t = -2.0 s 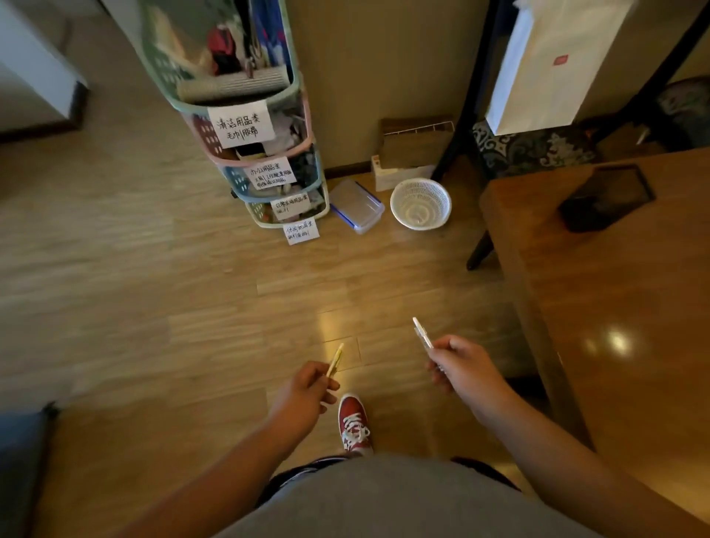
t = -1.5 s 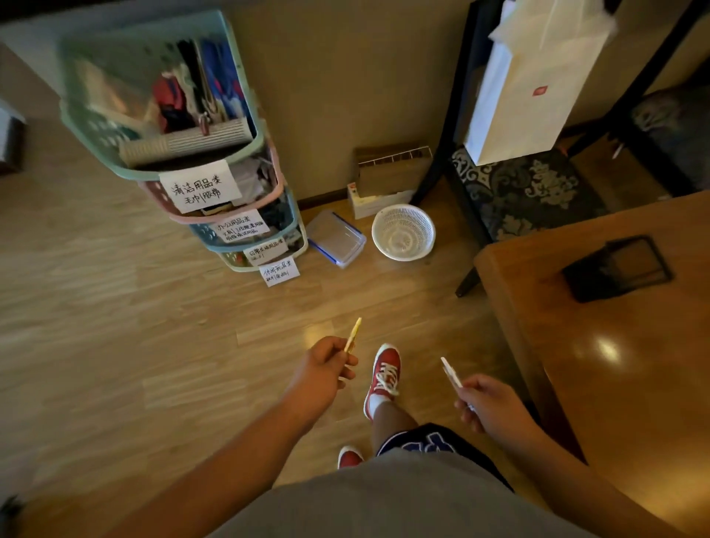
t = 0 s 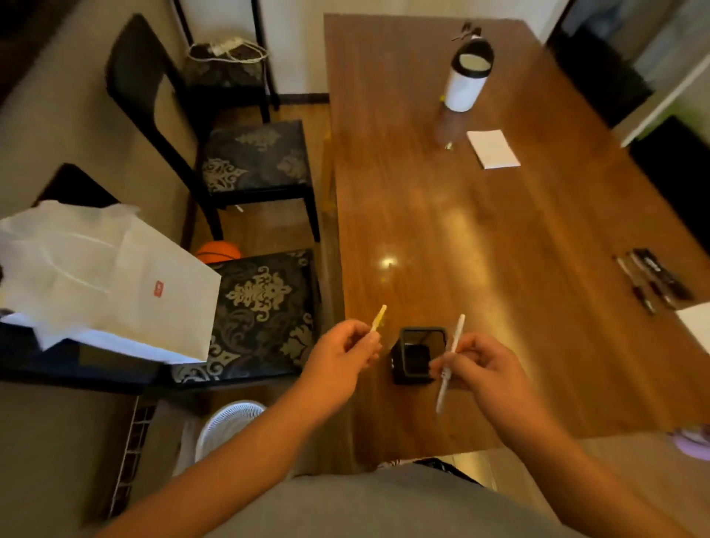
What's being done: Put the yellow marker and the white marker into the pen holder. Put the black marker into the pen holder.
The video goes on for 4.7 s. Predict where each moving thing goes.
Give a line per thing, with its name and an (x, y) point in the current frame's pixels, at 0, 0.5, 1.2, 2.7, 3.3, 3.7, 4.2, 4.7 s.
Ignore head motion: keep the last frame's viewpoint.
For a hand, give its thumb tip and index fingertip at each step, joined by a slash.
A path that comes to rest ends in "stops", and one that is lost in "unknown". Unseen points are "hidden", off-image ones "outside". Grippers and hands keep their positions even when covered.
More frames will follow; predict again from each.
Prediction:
yellow marker: (376, 323) (432, 323) (433, 332) (427, 344) stops
white marker: (450, 363) (452, 331) (439, 342) (435, 345) stops
left hand: (374, 334)/(379, 341) (437, 321)/(435, 315) (432, 332)/(428, 333) outside outside outside outside outside
right hand: (442, 357)/(443, 356) (458, 318)/(463, 331) (443, 331)/(442, 335) outside outside outside outside outside

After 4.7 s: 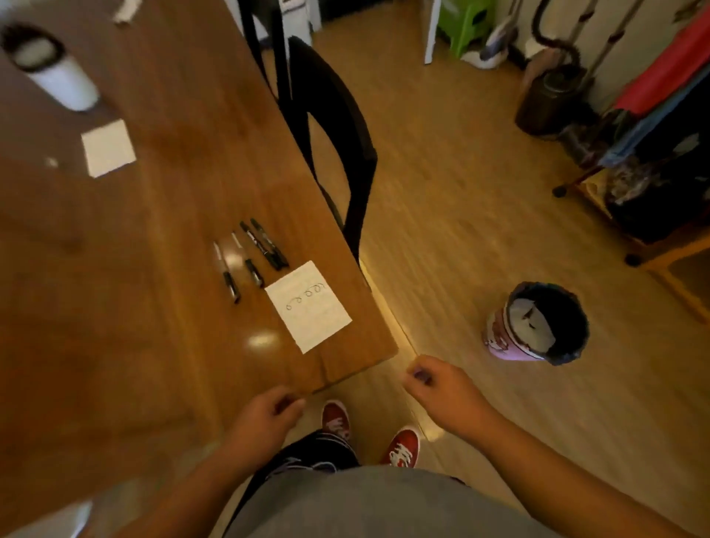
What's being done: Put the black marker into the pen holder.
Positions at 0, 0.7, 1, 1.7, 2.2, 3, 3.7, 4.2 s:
black marker with white lettering: (261, 245) (261, 245) (251, 236) (253, 259) (293, 412) outside outside outside
slim black marker: (270, 242) (270, 242) (261, 230) (290, 246) (377, 368) outside outside outside
left hand: (303, 402)/(307, 409) (252, 241)/(250, 252) (256, 235)/(253, 250) (251, 254)/(255, 255) (293, 438)/(303, 435) outside outside outside
right hand: (399, 377)/(403, 384) (267, 242)/(273, 242) (261, 235)/(267, 234) (297, 253)/(296, 255) (389, 375)/(392, 386) outside outside outside

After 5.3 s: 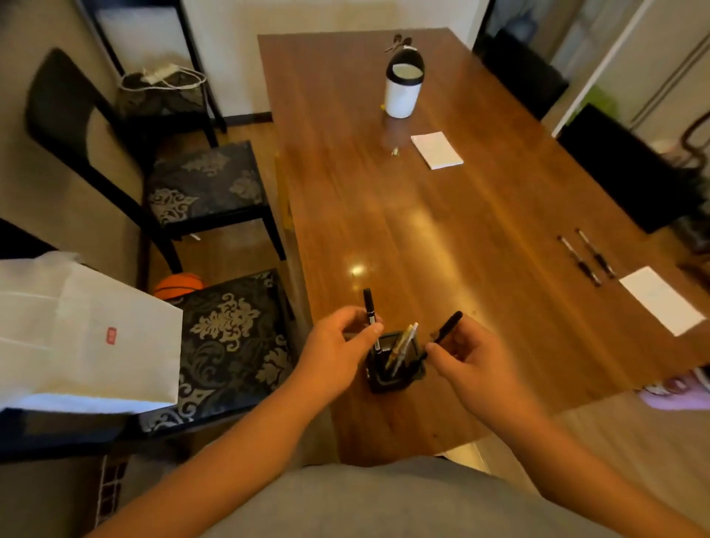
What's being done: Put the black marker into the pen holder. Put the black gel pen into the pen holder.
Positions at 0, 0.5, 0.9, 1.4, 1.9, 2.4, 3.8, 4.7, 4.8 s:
black marker with white lettering: (372, 319) (375, 358) (381, 367) (382, 375) hidden hidden hidden hidden hidden
slim black marker: (442, 335) (411, 357) (395, 368) (396, 375) hidden hidden hidden hidden hidden
left hand: (378, 322)/(381, 321) (382, 365)/(385, 354) (389, 371)/(390, 361) (390, 380)/(389, 363) (326, 425)/(326, 424) outside (619, 490)/(609, 493) outside outside
right hand: (424, 342)/(427, 341) (404, 362)/(400, 353) (395, 372)/(388, 367) (401, 376)/(388, 371) (438, 400)/(432, 402) outside outside outside outside

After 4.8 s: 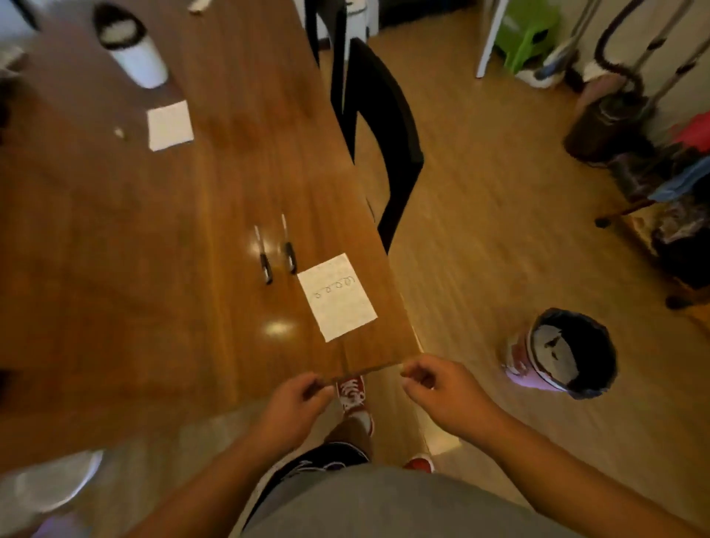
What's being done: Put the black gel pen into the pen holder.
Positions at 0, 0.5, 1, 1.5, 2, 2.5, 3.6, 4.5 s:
black gel pen with clear barrel: (263, 255) (263, 255) (259, 248) (261, 270) (281, 333) outside outside outside
black gel pen with clear barrel: (288, 244) (288, 244) (290, 236) (296, 241) (355, 312) (341, 413) outside outside
left hand: (333, 387)/(336, 391) (254, 256)/(253, 264) (264, 246)/(259, 253) (261, 268)/(266, 264) (278, 342)/(292, 338) outside outside outside
right hand: (402, 382)/(397, 378) (291, 248)/(296, 253) (284, 232)/(293, 238) (292, 238)/(294, 242) (363, 319)/(361, 324) (355, 412)/(358, 424) outside outside

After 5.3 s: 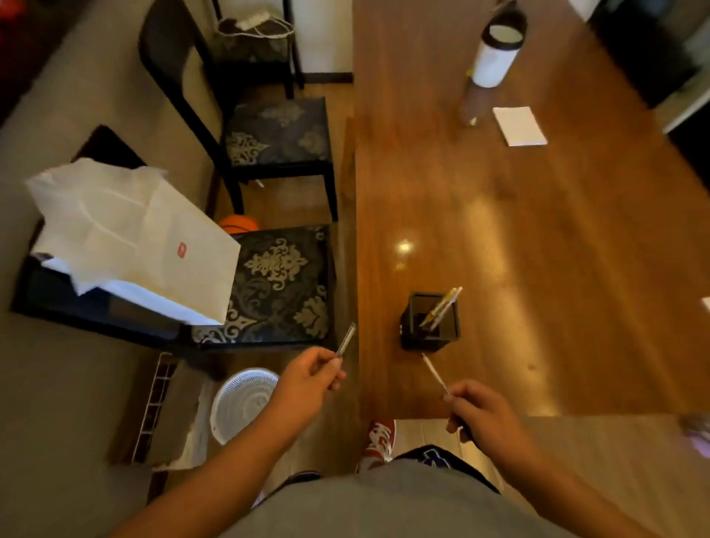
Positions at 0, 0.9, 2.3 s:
black gel pen with clear barrel: (342, 349) (423, 260) (416, 284)
black gel pen with clear barrel: (445, 389) (466, 258) (424, 282)
left hand: (335, 363)/(341, 365) (425, 247)/(425, 255) (418, 292)/(415, 291)
right hand: (446, 396)/(440, 404) (460, 256)/(460, 255) (418, 292)/(431, 295)

